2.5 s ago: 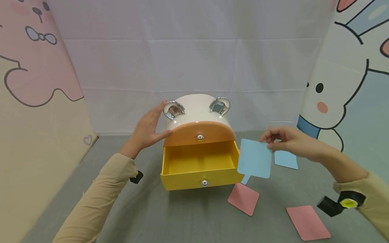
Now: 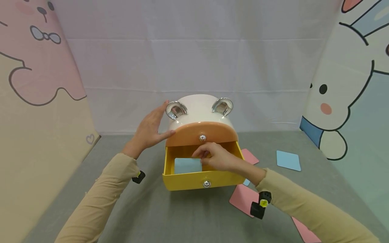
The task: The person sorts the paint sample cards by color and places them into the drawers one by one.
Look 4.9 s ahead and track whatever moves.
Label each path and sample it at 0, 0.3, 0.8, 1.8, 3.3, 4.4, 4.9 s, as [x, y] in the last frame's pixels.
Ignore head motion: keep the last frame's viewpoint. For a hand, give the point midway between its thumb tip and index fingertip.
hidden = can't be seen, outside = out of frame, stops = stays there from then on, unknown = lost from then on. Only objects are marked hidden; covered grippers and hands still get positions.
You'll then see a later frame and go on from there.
blue paint sample card: [247, 182] [247, 182] [247, 182] [250, 175] [249, 175] [268, 160] [259, 133]
right hand: [196, 160] [205, 156] [239, 144] [249, 175] [251, 171] [280, 151] [274, 123]

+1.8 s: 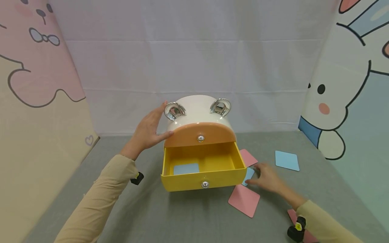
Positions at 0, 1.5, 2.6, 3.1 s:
blue paint sample card: [248, 175] [247, 176] [266, 160] [255, 134]
right hand: [248, 175] [250, 171] [278, 151] [271, 123]

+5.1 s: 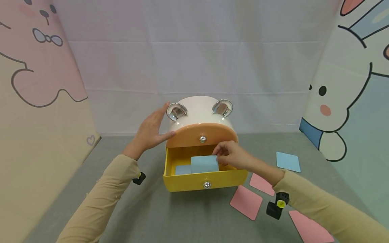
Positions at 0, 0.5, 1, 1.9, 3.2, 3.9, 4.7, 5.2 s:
blue paint sample card: [288, 162] [288, 162] [288, 162] [289, 162] [286, 161] [281, 138] [237, 147] [225, 161]
right hand: [215, 158] [232, 144] [268, 142] [296, 157] [294, 154] [291, 128] [244, 134] [231, 150]

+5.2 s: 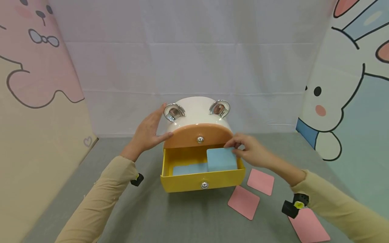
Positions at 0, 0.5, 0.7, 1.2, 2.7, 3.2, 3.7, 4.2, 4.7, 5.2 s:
yellow drawer: [203, 169] [203, 169] [203, 169] [203, 169] [203, 169] [202, 169] [202, 165] [201, 160] [200, 156] [200, 154]
right hand: [228, 150] [225, 155] [225, 157] [229, 151] [203, 188] [203, 186] [202, 179] [201, 169] [200, 161] [199, 158]

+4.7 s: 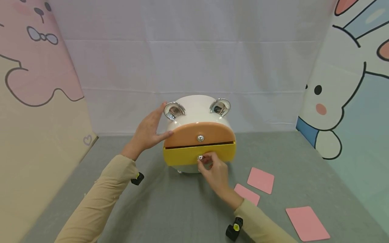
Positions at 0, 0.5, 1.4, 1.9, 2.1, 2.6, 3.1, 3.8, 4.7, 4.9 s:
pale green drawer: [192, 169] [192, 169] [192, 169] [192, 169] [199, 165] [200, 165] [200, 166] [202, 173] [203, 179] [204, 179]
right hand: [200, 159] [200, 157] [200, 158] [202, 168] [201, 169] [200, 168] [200, 171] [202, 184] [204, 195] [204, 194]

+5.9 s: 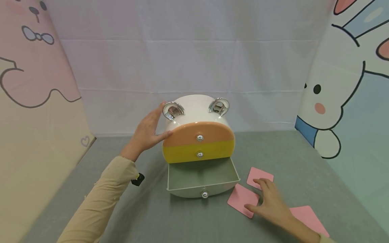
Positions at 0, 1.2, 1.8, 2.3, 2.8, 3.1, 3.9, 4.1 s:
pink paint sample card: [243, 200] [245, 196] [254, 168] [223, 167] [210, 173] [206, 173] [199, 177] [199, 177]
right hand: [248, 193] [251, 201] [260, 175] [230, 170] [216, 173] [213, 174] [213, 173] [219, 171]

